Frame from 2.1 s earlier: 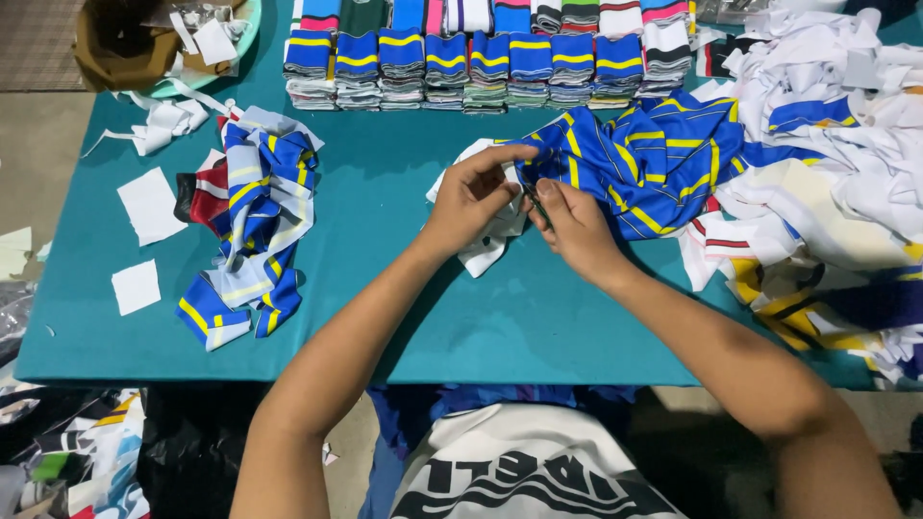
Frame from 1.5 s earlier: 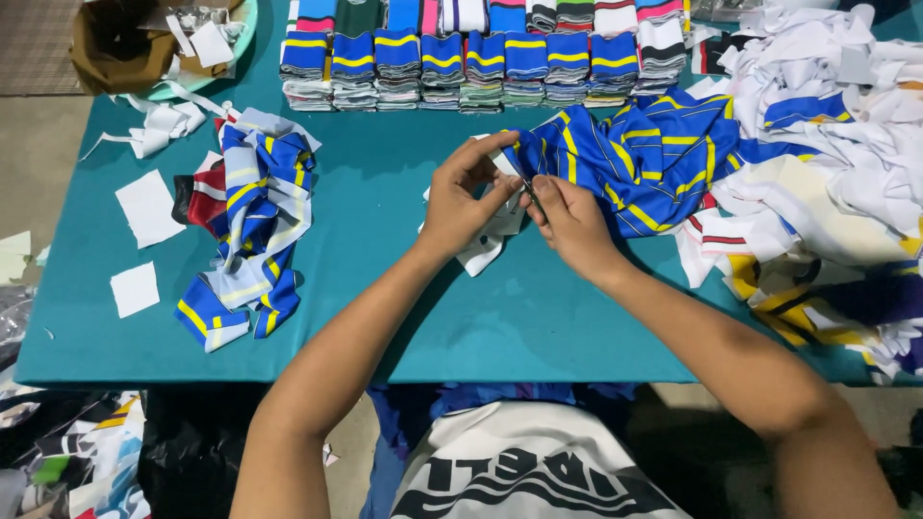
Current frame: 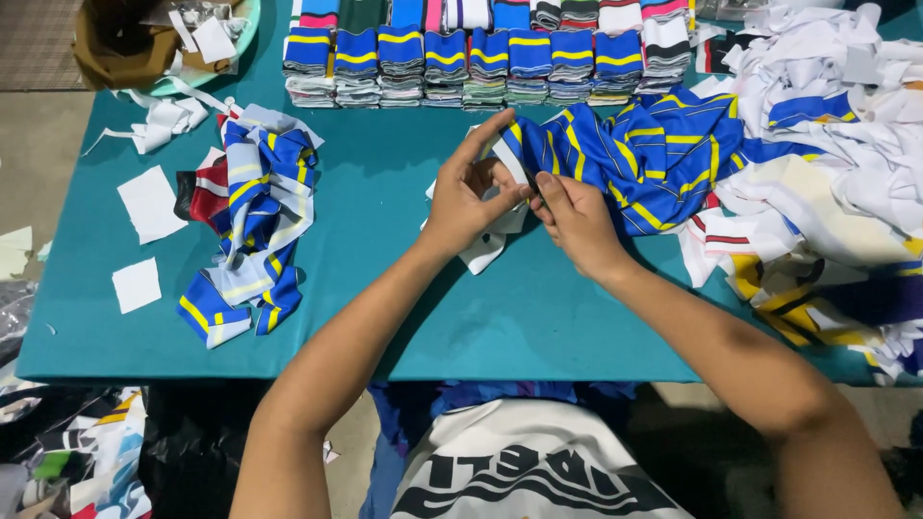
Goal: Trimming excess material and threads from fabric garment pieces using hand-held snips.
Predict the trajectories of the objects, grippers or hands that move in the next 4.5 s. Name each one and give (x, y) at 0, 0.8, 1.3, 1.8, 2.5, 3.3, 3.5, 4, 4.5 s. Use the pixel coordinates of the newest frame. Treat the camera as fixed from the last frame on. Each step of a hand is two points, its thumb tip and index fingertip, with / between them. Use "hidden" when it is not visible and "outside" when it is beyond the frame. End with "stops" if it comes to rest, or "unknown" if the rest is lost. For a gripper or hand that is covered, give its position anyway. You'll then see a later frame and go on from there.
blue and yellow striped fabric with white edge: (620, 161) (621, 161) (621, 160) (622, 159) (622, 160) (602, 138) (588, 151) (591, 153) (593, 142)
red-handled thread snips: (537, 187) (543, 195) (545, 197) (545, 194) (546, 191) (577, 175) (583, 172) (657, 119) (658, 111)
left hand: (530, 188)/(508, 112) (538, 210)/(523, 113) (538, 217)/(531, 121) (539, 218)/(527, 119) (538, 224)/(533, 123) (491, 151)/(481, 106) (449, 127)/(461, 111) (463, 157)/(477, 115) (449, 129)/(468, 103)
right hand: (544, 171)/(534, 209) (547, 166)/(541, 210) (545, 164)/(544, 214) (551, 165)/(540, 205) (553, 164)/(541, 204) (543, 184)/(569, 145) (582, 188)/(590, 166) (647, 113)/(638, 99) (644, 112)/(653, 98)

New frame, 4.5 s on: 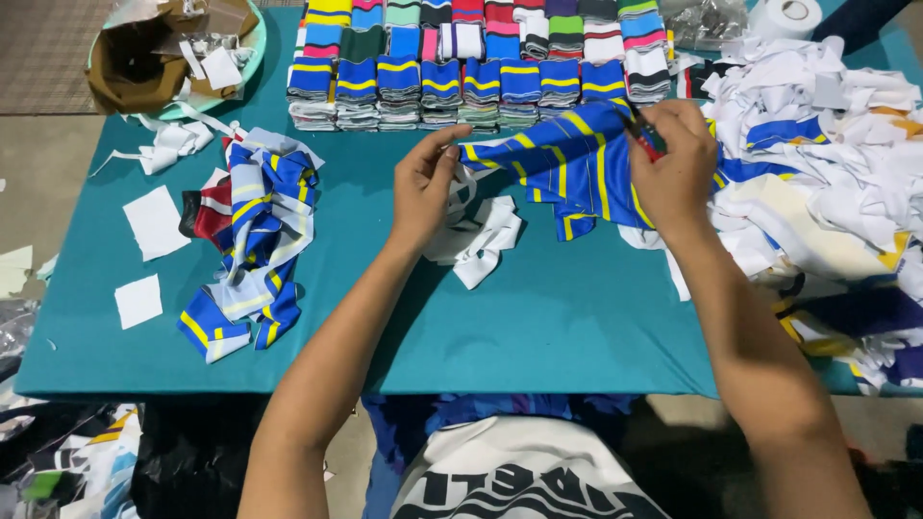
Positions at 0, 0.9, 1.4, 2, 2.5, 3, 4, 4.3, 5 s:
blue and yellow striped fabric with white edge: (584, 161) (579, 171) (602, 170) (605, 173) stops
red-handled thread snips: (645, 133) (621, 147) (545, 208) (528, 223) (523, 215) stops
left hand: (448, 149)/(465, 126) (476, 177)/(478, 134) (494, 189)/(490, 132) (512, 204)/(508, 135) (514, 208)/(509, 135) (517, 209)/(508, 130) (519, 221)/(514, 137) (523, 231)/(523, 143) (523, 235)/(523, 146)
right hand: (632, 134)/(640, 121) (623, 154)/(624, 135) (547, 181)/(527, 217) (529, 195)/(516, 237) (527, 197)/(522, 236) (530, 194)/(525, 233) stops

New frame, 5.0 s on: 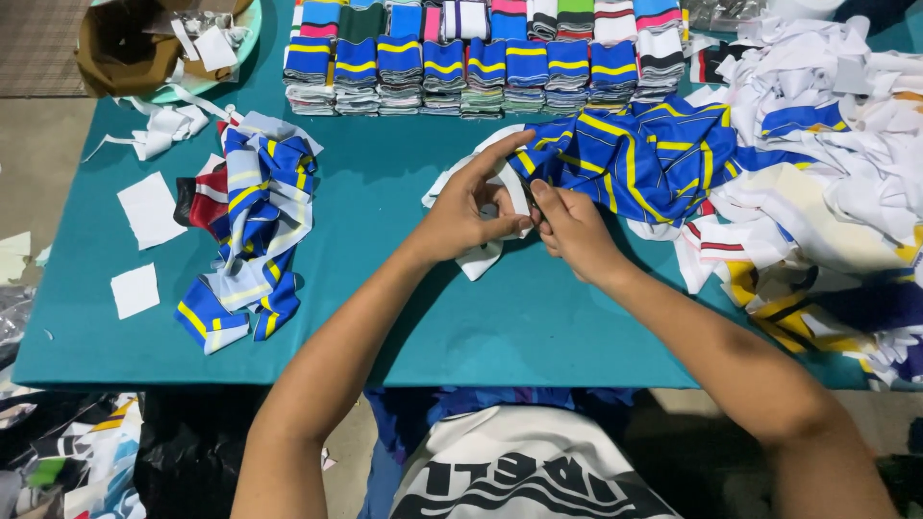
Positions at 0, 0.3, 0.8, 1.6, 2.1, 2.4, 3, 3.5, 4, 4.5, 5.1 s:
blue and yellow striped fabric with white edge: (620, 161) (622, 161) (620, 161) (577, 153) (575, 179) (572, 181) (578, 176) (600, 165) (608, 166) stops
red-handled thread snips: (534, 205) (535, 204) (539, 200) (708, 104) (644, 144) (671, 126) (656, 117) (526, 197) (526, 211) (525, 201) (524, 198)
left hand: (528, 226)/(529, 133) (531, 235)/(537, 137) (521, 211)/(517, 123) (465, 144)/(453, 99) (462, 155)/(475, 137) (463, 153)/(474, 127) (474, 169)/(484, 134) (489, 176)/(480, 110) (503, 185)/(492, 115) (516, 201)/(509, 125) (511, 200)/(509, 128)
right hand: (538, 182)/(535, 224) (536, 179)/(533, 222) (545, 174)/(532, 222) (703, 116)/(706, 101) (638, 158)/(652, 165) (630, 124)/(671, 124) (654, 114)/(655, 103) (527, 183)/(527, 222) (527, 187)/(515, 226) (530, 178)/(522, 218) (531, 179)/(523, 215)

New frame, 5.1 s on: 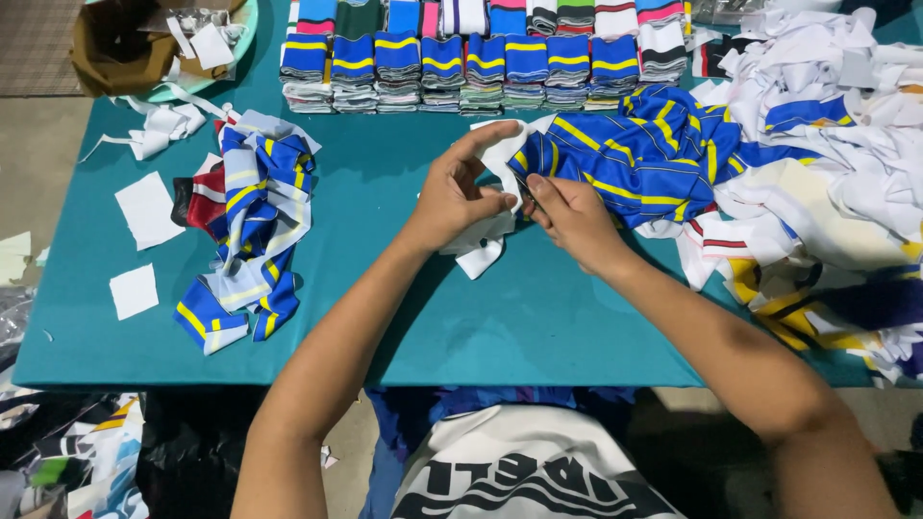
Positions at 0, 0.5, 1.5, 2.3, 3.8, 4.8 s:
blue and yellow striped fabric with white edge: (620, 161) (620, 161) (613, 160) (575, 165) (560, 199) (557, 188)
red-handled thread snips: (528, 196) (529, 187) (534, 186) (698, 107) (621, 168) (729, 90)
left hand: (514, 198)/(512, 124) (518, 203)/(515, 125) (512, 190)/(500, 112) (439, 135)/(447, 122) (481, 152)/(464, 182) (407, 114)/(385, 90)
right hand: (535, 176)/(526, 213) (538, 174)/(530, 212) (540, 173)/(535, 210) (682, 135)/(679, 139) (601, 192)/(620, 174) (681, 97)/(696, 96)

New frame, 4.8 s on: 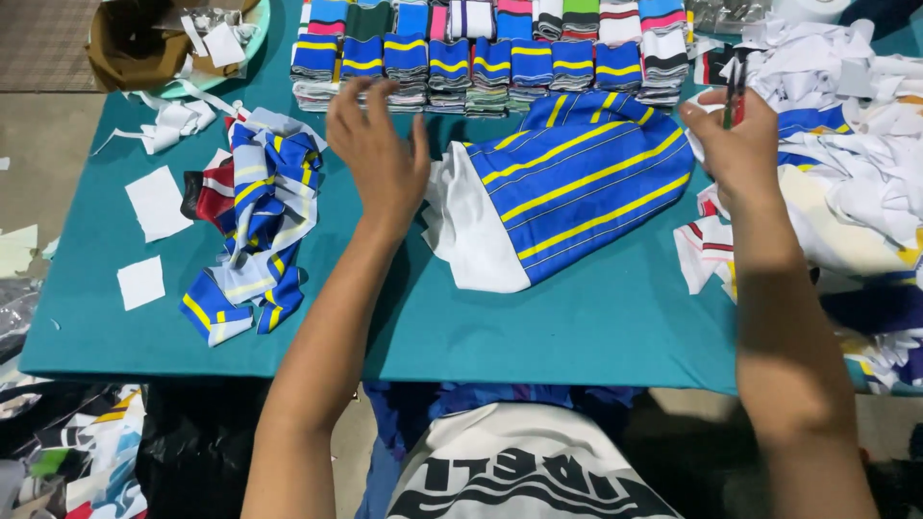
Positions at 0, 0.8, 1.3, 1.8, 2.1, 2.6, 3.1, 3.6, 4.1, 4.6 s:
blue and yellow striped fabric with white edge: (562, 190) (537, 168) (557, 178) (549, 175) (559, 167) (577, 140) (592, 149) (592, 159) (575, 150) (580, 152)
red-handled thread snips: (734, 95) (694, 108) (746, 90) (697, 108) (757, 88) (798, 74) (790, 82) (746, 113) (728, 145) (745, 125)
left hand: (417, 114)/(396, 91) (389, 99)/(424, 95) (420, 103)/(431, 121) (446, 123)/(460, 136) (385, 102)/(398, 108) (407, 99)/(412, 108) (444, 134)/(445, 153) (477, 165)/(478, 173) (477, 188)/(463, 208) (481, 179)/(479, 227)
right hand: (686, 102)/(701, 101) (670, 130)/(674, 129) (693, 99)/(711, 94) (668, 131)/(677, 130) (706, 89)/(726, 93) (748, 79)/(761, 84) (734, 108)/(748, 104) (710, 133)/(716, 137) (682, 167)/(711, 163) (715, 111)/(725, 112)

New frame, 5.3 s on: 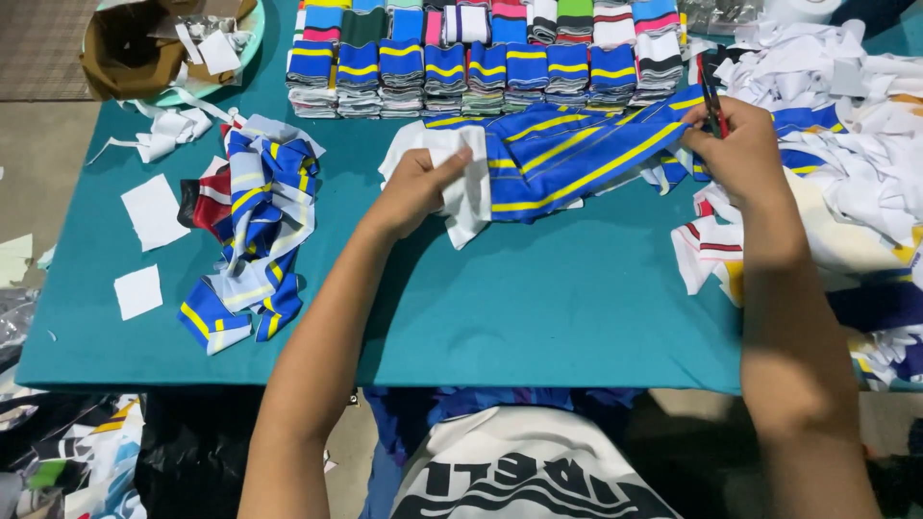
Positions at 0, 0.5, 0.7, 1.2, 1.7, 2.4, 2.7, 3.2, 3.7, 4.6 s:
blue and yellow striped fabric with white edge: (570, 159) (580, 158) (598, 134) (600, 140) (607, 141) (603, 142) (586, 131) (611, 151) stops
red-handled thread snips: (711, 98) (699, 119) (589, 171) (574, 174) (570, 178) (567, 176) (589, 164) (534, 189) (544, 191) (549, 191)
left hand: (469, 154)/(447, 187) (506, 184)/(483, 180) (519, 175)/(483, 171) (520, 181)/(486, 179) (516, 185)/(490, 176) (526, 191)/(501, 172) (523, 174)/(508, 157) (520, 144)/(495, 133) (547, 157)/(488, 138) (547, 161)/(495, 142)
right hand: (682, 134)/(683, 123) (670, 122)/(674, 102) (575, 182)/(573, 160) (554, 180)/(555, 165) (558, 186)/(553, 159) (557, 183)/(556, 166) (566, 163)/(569, 140) (550, 178)/(523, 205) (556, 170)/(533, 204) (556, 169)/(538, 206)

